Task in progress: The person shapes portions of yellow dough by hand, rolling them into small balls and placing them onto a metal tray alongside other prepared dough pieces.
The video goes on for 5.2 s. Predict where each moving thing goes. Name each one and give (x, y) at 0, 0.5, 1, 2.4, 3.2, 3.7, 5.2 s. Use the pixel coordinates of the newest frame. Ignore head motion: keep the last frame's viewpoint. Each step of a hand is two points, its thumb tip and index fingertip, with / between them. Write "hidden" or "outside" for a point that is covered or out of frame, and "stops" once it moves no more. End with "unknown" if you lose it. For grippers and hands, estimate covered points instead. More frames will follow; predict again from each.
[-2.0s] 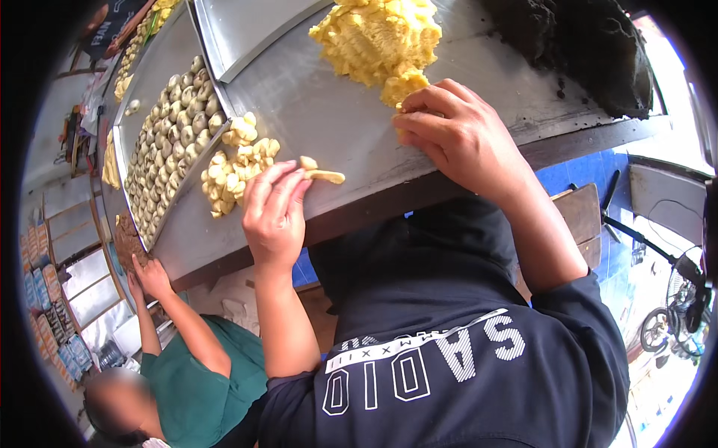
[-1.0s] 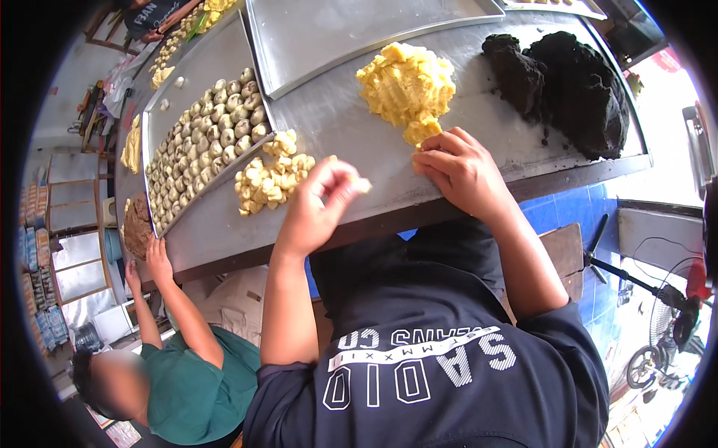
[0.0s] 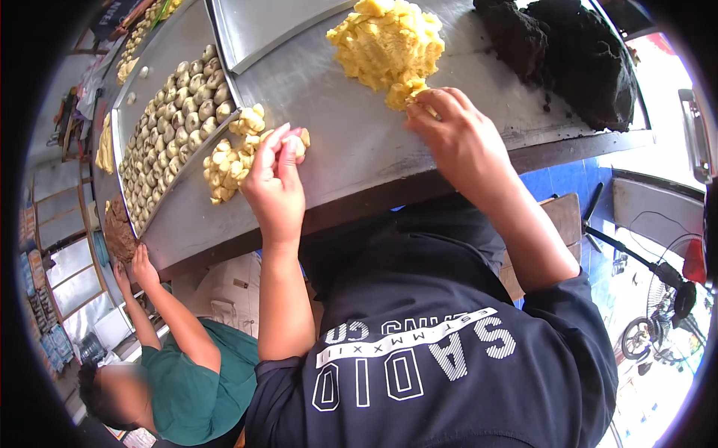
small pale dough piece: (298, 147) (335, 154) (323, 170) (321, 172) (332, 171) (354, 203) (355, 191)
portion of yellow filling: (429, 112) (425, 114) (421, 115) (414, 137) (342, 170) (354, 204) (356, 190)
left hand: (296, 141)/(291, 127) (338, 158)/(332, 133) (329, 178)/(321, 159) (310, 173)/(304, 171) (363, 169)/(341, 159) (394, 221)/(364, 185) (398, 204)/(364, 187)
right hand: (416, 129)/(411, 111) (426, 116)/(430, 106) (424, 123)/(424, 106) (430, 153)/(416, 134) (366, 185)/(355, 177) (358, 191)/(341, 148) (377, 164)/(367, 134)

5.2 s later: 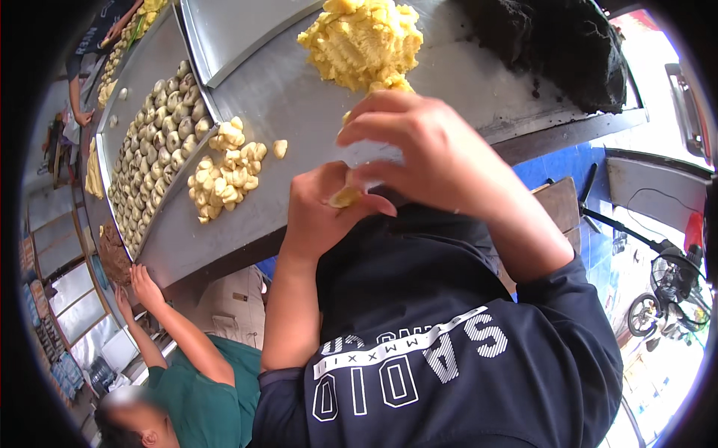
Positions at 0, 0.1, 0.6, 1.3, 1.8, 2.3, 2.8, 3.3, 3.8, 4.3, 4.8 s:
small pale dough piece: (344, 197) (334, 191) (281, 162) (321, 169) (328, 195) (321, 191) (318, 192) (257, 100) hidden hidden hidden
small pale dough piece: (279, 148) (279, 148) (279, 148) (279, 148) (279, 148) (279, 148) (279, 148) (279, 148) (305, 185) (302, 173) (304, 175)
portion of yellow filling: hidden hidden hidden (362, 110) (362, 144) (385, 120) (388, 125) (391, 130) (387, 125) (404, 124) (404, 126)
left hand: (390, 208)/(354, 193) (375, 196)/(341, 187) (300, 142)/(297, 148) (329, 177)/(325, 146) (325, 190)/(318, 152) (330, 199)/(311, 158) (314, 168)/(308, 159) (265, 145)/(247, 125) (305, 183)/(302, 171) (299, 145)/(288, 128) (359, 113)/(355, 117)
right hand: (365, 168)/(352, 138) (376, 119)/(369, 98) (359, 136)/(364, 130) (374, 125)/(369, 115) (389, 173)/(373, 158) (398, 134)/(392, 123) (385, 131)/(384, 128) (402, 141)/(393, 136) (401, 142)/(392, 124) (409, 136)/(407, 122) (399, 132)/(399, 125)

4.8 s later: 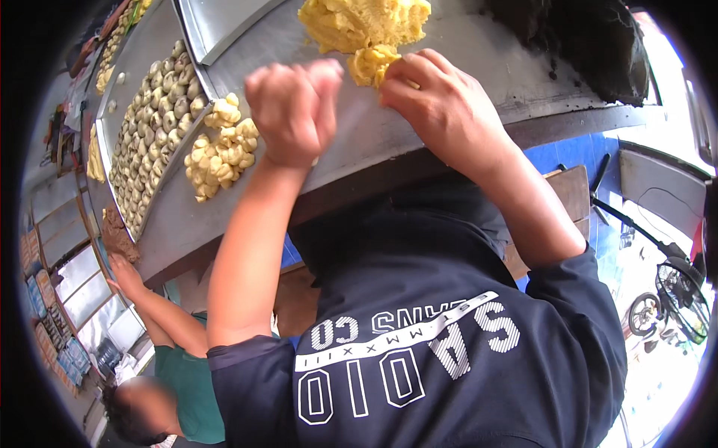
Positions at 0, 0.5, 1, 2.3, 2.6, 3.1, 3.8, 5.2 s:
small pale dough piece: (300, 151) (303, 153) (313, 125) (316, 156) (315, 155) (341, 184) hidden (317, 155)
portion of yellow filling: (406, 100) (406, 102) (321, 120) (317, 152) hidden hidden hidden hidden
left hand: (356, 86)/(352, 91) (295, 158)/(284, 151) (283, 128)/(281, 99) (298, 144)/(331, 143) (323, 147)/(328, 150) (377, 185)/(351, 169) (317, 150)/(316, 167) (332, 163)/(308, 118)
right hand: (401, 107)/(400, 99) (418, 120)/(403, 93) (340, 145)/(334, 132) (394, 115)/(390, 113) (362, 128)/(358, 120) (338, 162)/(325, 125) (373, 59)/(365, 44) (394, 112)/(383, 102)

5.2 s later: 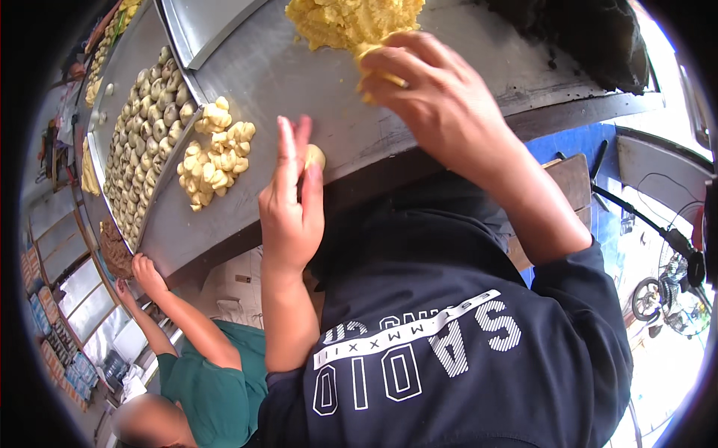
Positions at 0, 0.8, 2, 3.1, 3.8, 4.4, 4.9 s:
small pale dough piece: hidden hidden (275, 132) (305, 151) (302, 151) (299, 151) (304, 147)
portion of yellow filling: (375, 76) (398, 88) (393, 83) (396, 84) (402, 89) (415, 91) (354, 125)
left hand: (330, 164)/(304, 119) (306, 129)/(302, 128) (280, 138)/(277, 125) (312, 161)/(298, 138) (361, 54)/(332, 73) (272, 119)/(265, 118) (277, 141)/(268, 125)
right hand: (393, 109)/(381, 100) (409, 113)/(397, 107) (397, 105)/(385, 85) (405, 116)/(396, 100) (391, 95)/(402, 79) (405, 103)/(403, 75) (372, 138)/(358, 126)

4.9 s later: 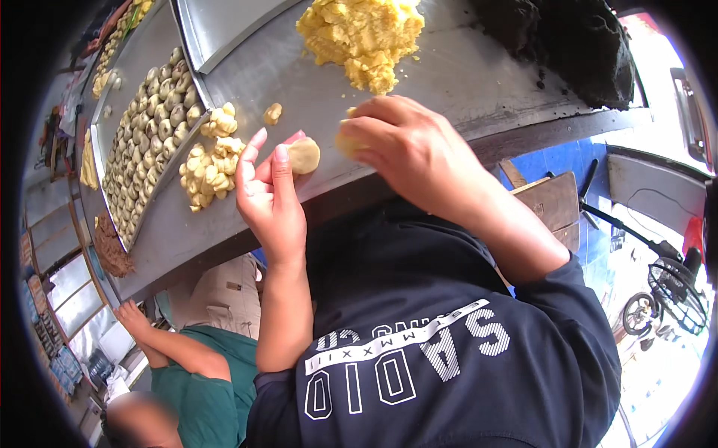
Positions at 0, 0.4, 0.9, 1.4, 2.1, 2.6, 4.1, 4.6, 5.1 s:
small pale dough piece: (303, 156) (301, 166) (302, 160) (320, 193) (307, 163) (317, 165) (323, 171) (284, 175) (304, 164)
portion of yellow filling: (351, 137) (313, 166) (307, 162) (321, 193) (309, 162) hidden hidden hidden hidden
left hand: (278, 148)/(270, 133) (322, 163)/(313, 146) (352, 170)/(321, 154) (365, 202)/(339, 173) (278, 149)/(313, 152) (304, 146)/(325, 152) (358, 168)/(330, 162) (331, 175)/(305, 178) (314, 155)/(311, 157)
right hand: (367, 150)/(355, 138) (339, 174)/(325, 158) (337, 189)/(317, 173) (345, 201)/(330, 185) (384, 122)/(378, 121) (379, 123)/(376, 113) (354, 133)/(349, 119) (372, 105)/(375, 103) (353, 106)/(353, 95)

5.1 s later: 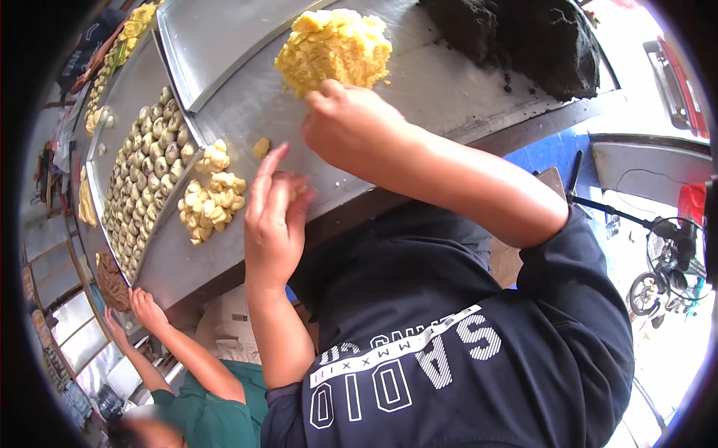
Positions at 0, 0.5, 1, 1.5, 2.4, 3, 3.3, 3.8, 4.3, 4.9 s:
small pale dough piece: (261, 148) (261, 148) (261, 148) (261, 148) (261, 148) (260, 148) (280, 174) (273, 182) (289, 192) hidden
portion of yellow filling: hidden (351, 139) (350, 143) (360, 119) (359, 145) (359, 143) (368, 139) (377, 139) (370, 126) (360, 129)
left hand: (303, 184)/(300, 185) (299, 192)/(290, 149) (294, 199)/(281, 163) (298, 198)/(285, 172) (300, 165)/(288, 172) (259, 142)/(241, 126) (282, 182)/(277, 169) (275, 183)/(273, 176) (307, 211)/(295, 191) (314, 128)/(305, 136)
right hand: (335, 133)/(334, 123) (360, 134)/(355, 130) (360, 152)/(340, 141) (365, 147)/(354, 138) (360, 137)/(342, 120) (367, 154)/(357, 138) (375, 158)/(365, 147) (364, 150)/(369, 142) (369, 145)/(368, 138) (376, 144)/(367, 131)

